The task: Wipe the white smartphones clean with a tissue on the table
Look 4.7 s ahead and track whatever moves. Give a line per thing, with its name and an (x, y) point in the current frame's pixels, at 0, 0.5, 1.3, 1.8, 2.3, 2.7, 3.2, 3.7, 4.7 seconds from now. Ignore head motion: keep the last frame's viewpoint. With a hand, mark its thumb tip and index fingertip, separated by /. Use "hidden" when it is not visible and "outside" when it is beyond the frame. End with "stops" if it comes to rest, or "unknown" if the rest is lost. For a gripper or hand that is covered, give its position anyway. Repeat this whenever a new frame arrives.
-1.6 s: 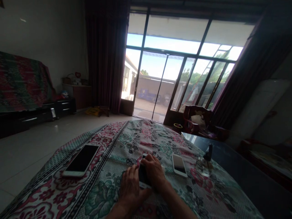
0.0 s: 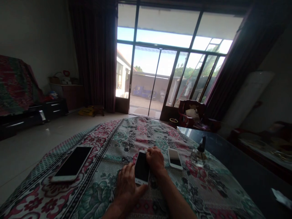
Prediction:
small wad of white tissue: hidden hidden (149, 152) (144, 155) (146, 154) (143, 158) (149, 158) (141, 169) (136, 173)
left hand: (143, 183)/(137, 166) (143, 183)/(136, 166) (137, 176)/(130, 161) (136, 176)/(130, 161) (136, 175)/(131, 161) stops
right hand: (149, 152)/(147, 152) (142, 152)/(139, 153) (151, 152)/(148, 151) (147, 155)/(144, 156) (150, 154)/(146, 154) (146, 159)/(141, 160) (151, 160)/(147, 159) (146, 171)/(141, 170) (142, 176)/(138, 176)

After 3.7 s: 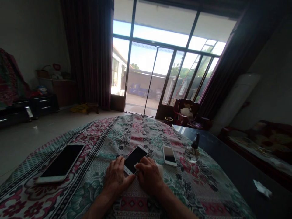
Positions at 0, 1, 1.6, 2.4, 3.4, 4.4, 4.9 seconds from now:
small wad of white tissue: (136, 167) (131, 171) (137, 159) (134, 164) (136, 145) (130, 157) (130, 162)
left hand: (130, 173)/(126, 159) (130, 171)/(126, 159) (131, 173)/(126, 159) (131, 175)/(124, 164) (132, 174)/(128, 162) (122, 172)/(125, 170) (121, 171)/(124, 167)
right hand: (141, 169)/(136, 168) (136, 174)/(132, 174) (140, 165)/(136, 161) (138, 166)/(135, 166) (137, 146)/(136, 150) (133, 160)/(131, 160) (132, 164)/(132, 167)

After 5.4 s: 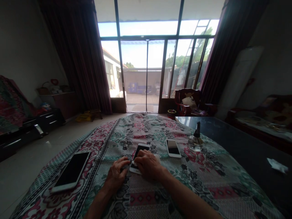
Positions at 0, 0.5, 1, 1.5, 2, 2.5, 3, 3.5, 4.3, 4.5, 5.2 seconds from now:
small wad of white tissue: (134, 163) (131, 168) (139, 172) (134, 170) (143, 172) (132, 170) (137, 172) (145, 174) (141, 157) (133, 169) (131, 168)
right hand: (136, 164)/(137, 167) (134, 168)/(135, 171) (141, 171)/(141, 174) (138, 172)/(137, 173) (147, 171)/(144, 174) (136, 172)/(135, 173) (140, 171)/(139, 173) (147, 171)/(144, 176) (144, 157)/(141, 158) (138, 170)/(136, 170) (135, 171)/(132, 172)

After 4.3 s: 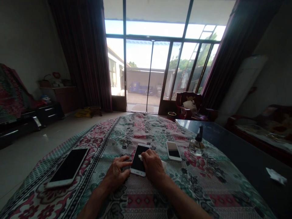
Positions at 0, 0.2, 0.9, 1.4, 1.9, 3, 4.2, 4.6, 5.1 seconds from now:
small wad of white tissue: (141, 157) (132, 169) (130, 168) (139, 144) (133, 166) (137, 158) (143, 147) (143, 147) (142, 153)
left hand: (128, 170)/(133, 163) (128, 170)/(132, 163) (128, 170)/(131, 166) (130, 170)/(133, 167) (128, 172)/(131, 166) (130, 172)/(133, 166) (133, 174)/(137, 163) stops
right hand: (144, 157)/(141, 158) (137, 170)/(135, 170) (134, 171)/(131, 172) (141, 144)/(139, 147) (137, 171)/(135, 172) (140, 157)/(139, 162) (145, 146)/(143, 149) (146, 147)/(144, 151) (145, 152)/(143, 156)

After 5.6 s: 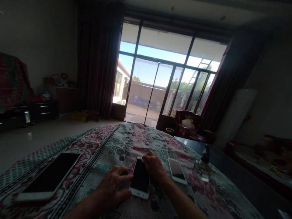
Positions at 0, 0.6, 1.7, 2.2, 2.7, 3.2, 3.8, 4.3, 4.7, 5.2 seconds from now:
small wad of white tissue: (143, 159) (140, 168) (147, 158) (147, 165) (147, 160) (144, 173) (144, 168) (146, 162) (143, 161) (141, 157)
right hand: (145, 159)/(143, 163) (145, 167)/(141, 171) (150, 161)/(147, 164) (149, 168)/(149, 173) (149, 160)/(147, 163) (148, 174)/(146, 174) (147, 168)/(146, 175) (147, 161)/(146, 166) (146, 163)/(143, 165) (144, 158)/(141, 161)

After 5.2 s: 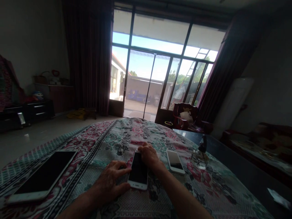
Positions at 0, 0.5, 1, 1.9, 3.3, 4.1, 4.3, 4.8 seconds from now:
small wad of white tissue: (139, 150) (136, 152) (133, 157) (136, 154) (136, 153) (136, 152) (136, 152) (133, 168)
right hand: (142, 151)/(139, 154) (139, 151)/(137, 155) (136, 158)/(133, 161) (140, 154)/(136, 157) (139, 153)/(135, 156) (140, 152)/(136, 156) (139, 153)/(136, 157) (138, 168)/(134, 172)

